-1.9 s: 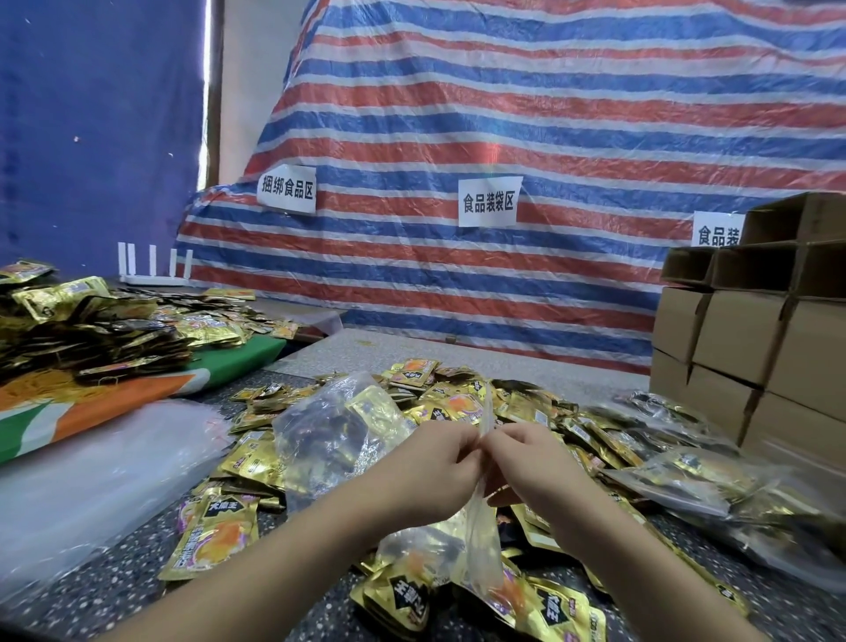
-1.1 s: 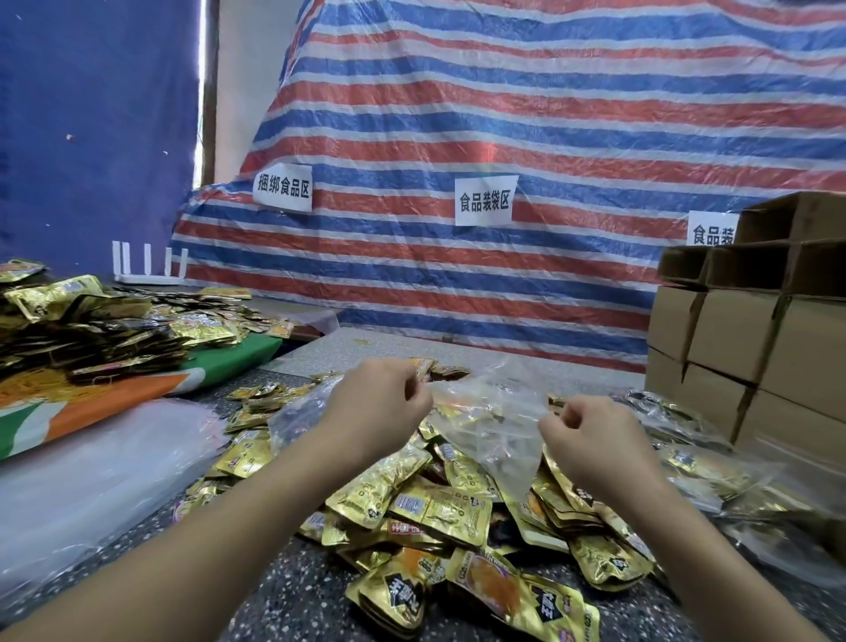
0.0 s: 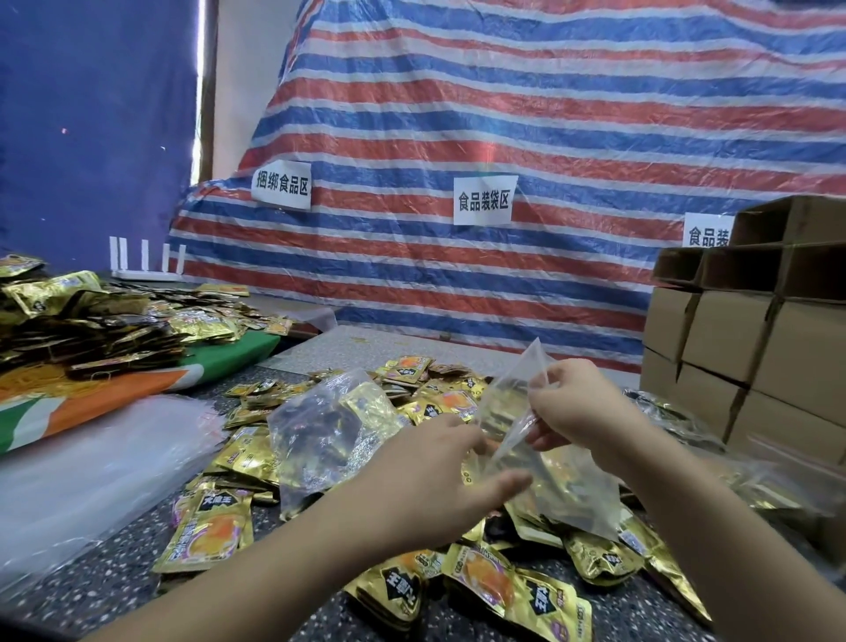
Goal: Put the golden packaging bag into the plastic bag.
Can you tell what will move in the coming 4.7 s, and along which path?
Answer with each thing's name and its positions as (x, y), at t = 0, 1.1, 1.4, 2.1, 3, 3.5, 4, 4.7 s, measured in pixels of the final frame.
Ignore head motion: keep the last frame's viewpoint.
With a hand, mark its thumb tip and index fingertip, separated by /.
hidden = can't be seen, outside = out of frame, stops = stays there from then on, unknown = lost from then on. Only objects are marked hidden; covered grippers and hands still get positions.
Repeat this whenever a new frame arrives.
clear plastic zip bag: (549, 457) (491, 490) (497, 514) (507, 523) (495, 527) (470, 520) (480, 508) (476, 512)
golden snack packet bundle: hidden hidden hidden (528, 304) (514, 409) (504, 437) (457, 606) (462, 603)
left hand: (521, 469)/(493, 451) (449, 360)/(430, 406) (456, 375)/(430, 411) (482, 374)/(445, 407) (466, 403)/(442, 417) (476, 387)/(453, 397) (471, 374)/(453, 392) (470, 377)/(453, 393)
right hand: (539, 399)/(526, 391) (530, 475)/(541, 474) (570, 453)/(569, 448) (526, 305)/(513, 295) (517, 410)/(502, 411) (497, 425)/(494, 423) (493, 384)/(507, 398) (553, 429)/(565, 454)

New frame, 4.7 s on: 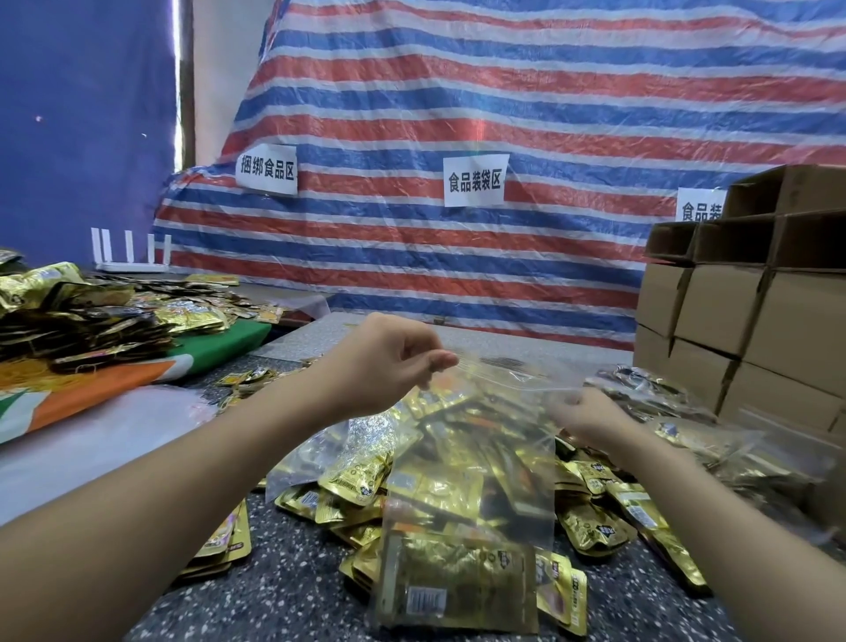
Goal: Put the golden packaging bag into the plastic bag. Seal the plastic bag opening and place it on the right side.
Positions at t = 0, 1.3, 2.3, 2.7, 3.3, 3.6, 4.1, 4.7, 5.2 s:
clear plastic zip bag: (469, 490) (466, 494) (465, 491) (464, 495) (469, 496) (473, 497) (482, 478) (483, 461) (484, 429)
golden snack packet bundle: (456, 580) (459, 585) (457, 583) (455, 585) (459, 585) (460, 585) (455, 576) (457, 549) (413, 489)
golden snack packet bundle: hidden (593, 425) (517, 318) (510, 383) (519, 417) (510, 431) (482, 516) (480, 508) (443, 469)
left hand: (460, 355)/(444, 372) (459, 358)/(444, 376) (463, 358)/(445, 374) (460, 356)/(447, 372) (477, 358)/(455, 380) (485, 357)/(464, 374) (473, 339)/(460, 355) (459, 334)/(453, 310) (492, 269)/(493, 298)
right hand: (547, 407)/(559, 431) (566, 407)/(571, 417) (525, 298)/(503, 293) (496, 368)/(483, 363) (498, 394)/(498, 403) (486, 414)/(493, 413) (485, 311)/(497, 394) (479, 373)/(505, 385) (483, 304)/(508, 328)

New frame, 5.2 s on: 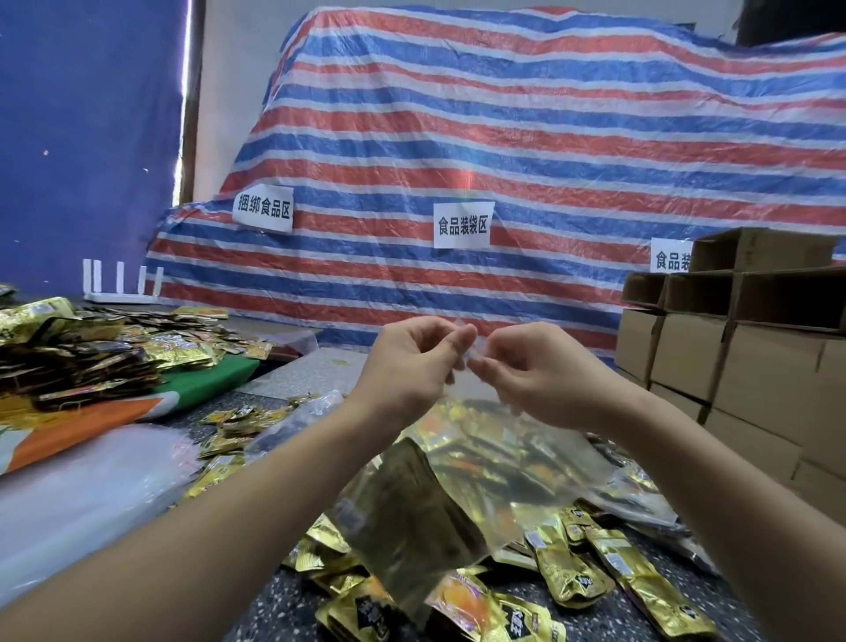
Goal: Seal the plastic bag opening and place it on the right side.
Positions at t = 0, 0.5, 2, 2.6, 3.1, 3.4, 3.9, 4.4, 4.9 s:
clear plastic zip bag: (463, 477) (465, 466) (471, 485) (466, 487) (467, 488) (470, 488) (438, 473) (422, 447) (405, 448)
golden snack packet bundle: (394, 536) (410, 535) (405, 554) (403, 556) (403, 557) (418, 561) (380, 544) (370, 519) (351, 517)
golden snack packet bundle: (423, 516) (434, 539) (424, 565) (424, 563) (417, 560) (430, 557) (397, 545) (387, 523) (371, 521)
left hand: (471, 327)/(472, 353) (461, 322)/(466, 349) (453, 340)/(467, 360) (444, 340)/(458, 358) (450, 338)/(460, 358) (452, 341)/(461, 364) (426, 319)/(430, 342) (400, 306)/(407, 331) (376, 297)/(382, 323)
right hand: (463, 358)/(486, 379) (476, 345)/(484, 366) (458, 345)/(465, 366) (455, 344)/(457, 358) (452, 346)/(456, 363) (448, 356)/(455, 374) (474, 378)/(482, 397) (482, 372)/(483, 387) (503, 392)/(502, 404)

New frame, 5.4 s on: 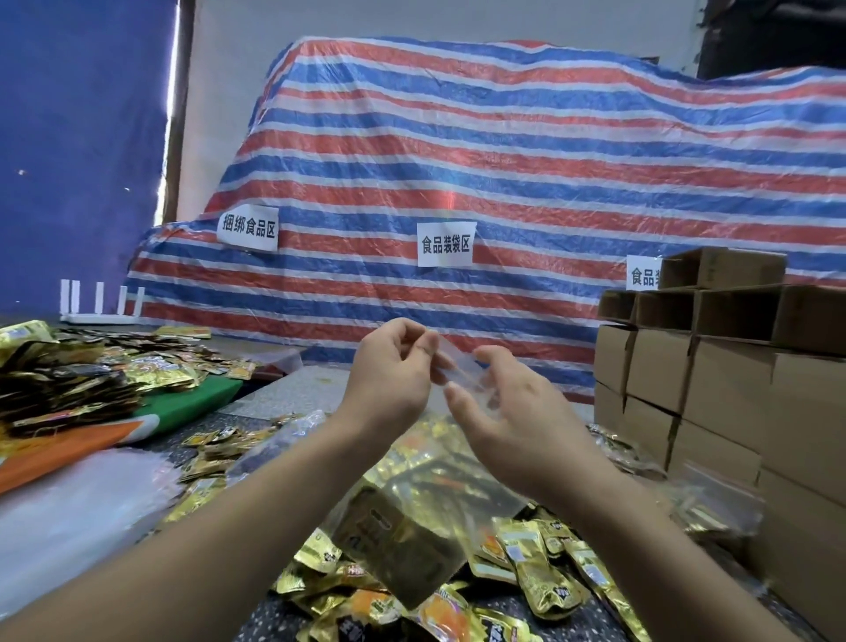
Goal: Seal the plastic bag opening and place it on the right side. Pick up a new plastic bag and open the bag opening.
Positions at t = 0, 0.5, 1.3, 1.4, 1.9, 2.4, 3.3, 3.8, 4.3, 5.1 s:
clear plastic zip bag: (416, 483) (476, 569) (626, 460) (634, 507) (631, 505) stops
golden snack packet bundle: (383, 545) (436, 601) hidden hidden hidden hidden hidden hidden hidden hidden
golden snack packet bundle: (397, 543) (449, 597) hidden hidden hidden hidden hidden hidden hidden hidden
clear plastic zip bag: (278, 447) (278, 447) (278, 447) (278, 447) (278, 447) (278, 447) (307, 492) (306, 488) (347, 425) (433, 396)
left hand: (431, 331)/(440, 347) (494, 400)/(499, 416) (423, 444)/(428, 449) (413, 446)/(419, 453) (379, 444)/(386, 452) (354, 447)/(362, 455) (405, 517)/(386, 479) (397, 515)/(393, 486) (342, 422)/(354, 445) (453, 389)/(460, 421)
right hand: (440, 386)/(467, 341) (450, 512)/(453, 500) (640, 448)/(630, 431) (641, 511)/(633, 505) (632, 546)/(627, 521) (521, 435)/(533, 410) (351, 411)/(383, 400) (335, 422)/(340, 426) (398, 377)/(395, 376) (463, 395)/(448, 415)

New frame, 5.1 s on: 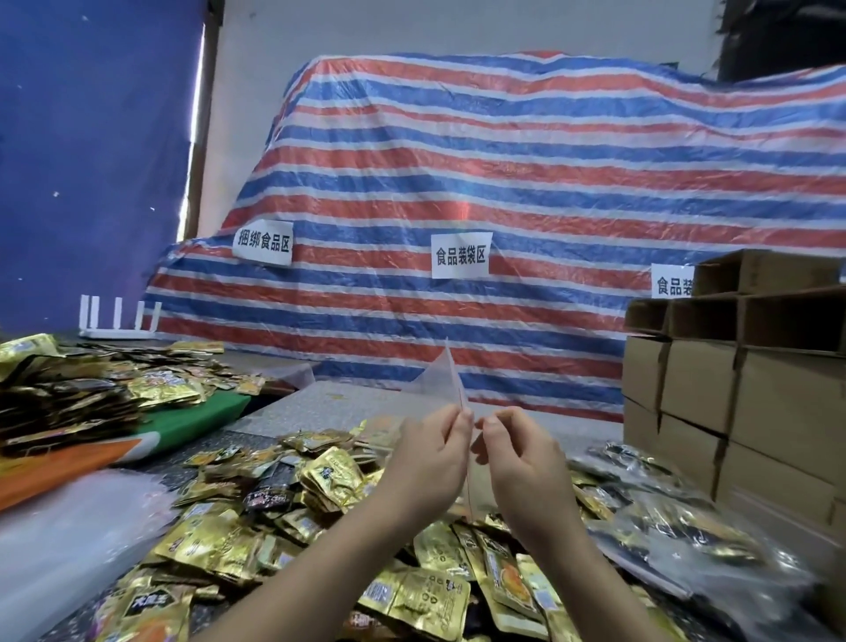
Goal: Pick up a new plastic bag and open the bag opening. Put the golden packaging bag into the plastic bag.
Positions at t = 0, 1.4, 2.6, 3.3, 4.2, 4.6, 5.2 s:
clear plastic zip bag: (447, 417) (464, 434) (458, 427) (473, 433) (437, 424) (378, 427) (411, 415)
left hand: (471, 407)/(480, 445) (480, 414)/(486, 430) (443, 387)/(447, 404) (477, 394)/(474, 384) (440, 358)/(433, 387) (444, 374)/(430, 399) (439, 377)/(430, 403)
right hand: (482, 413)/(465, 438) (479, 410)/(475, 430) (493, 397)/(511, 400) (553, 380)/(528, 385) (498, 431)/(491, 442) unknown

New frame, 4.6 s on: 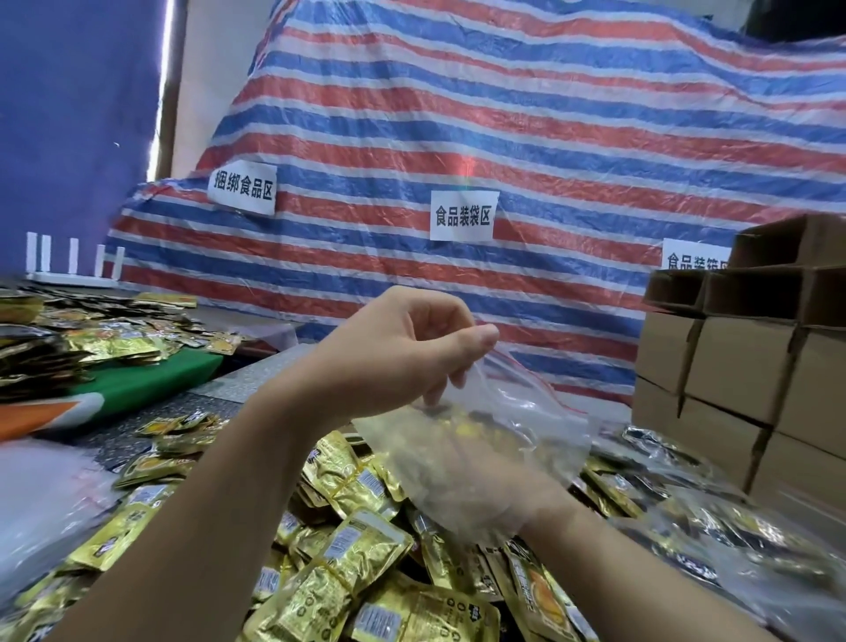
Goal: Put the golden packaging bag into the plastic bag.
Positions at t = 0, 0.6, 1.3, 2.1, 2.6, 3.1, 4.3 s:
clear plastic zip bag: (482, 443) (551, 421) (568, 445) (558, 439) (566, 453) (540, 467) (494, 491)
golden snack packet bundle: hidden (562, 345) (572, 297) (562, 352) (575, 412) (530, 510) (438, 605)
left hand: (497, 334)/(475, 370) (488, 338)/(472, 376) (496, 355)/(488, 385) (494, 354)/(492, 370) (498, 359)/(490, 361) (503, 325)/(495, 331) (493, 319)/(487, 344)

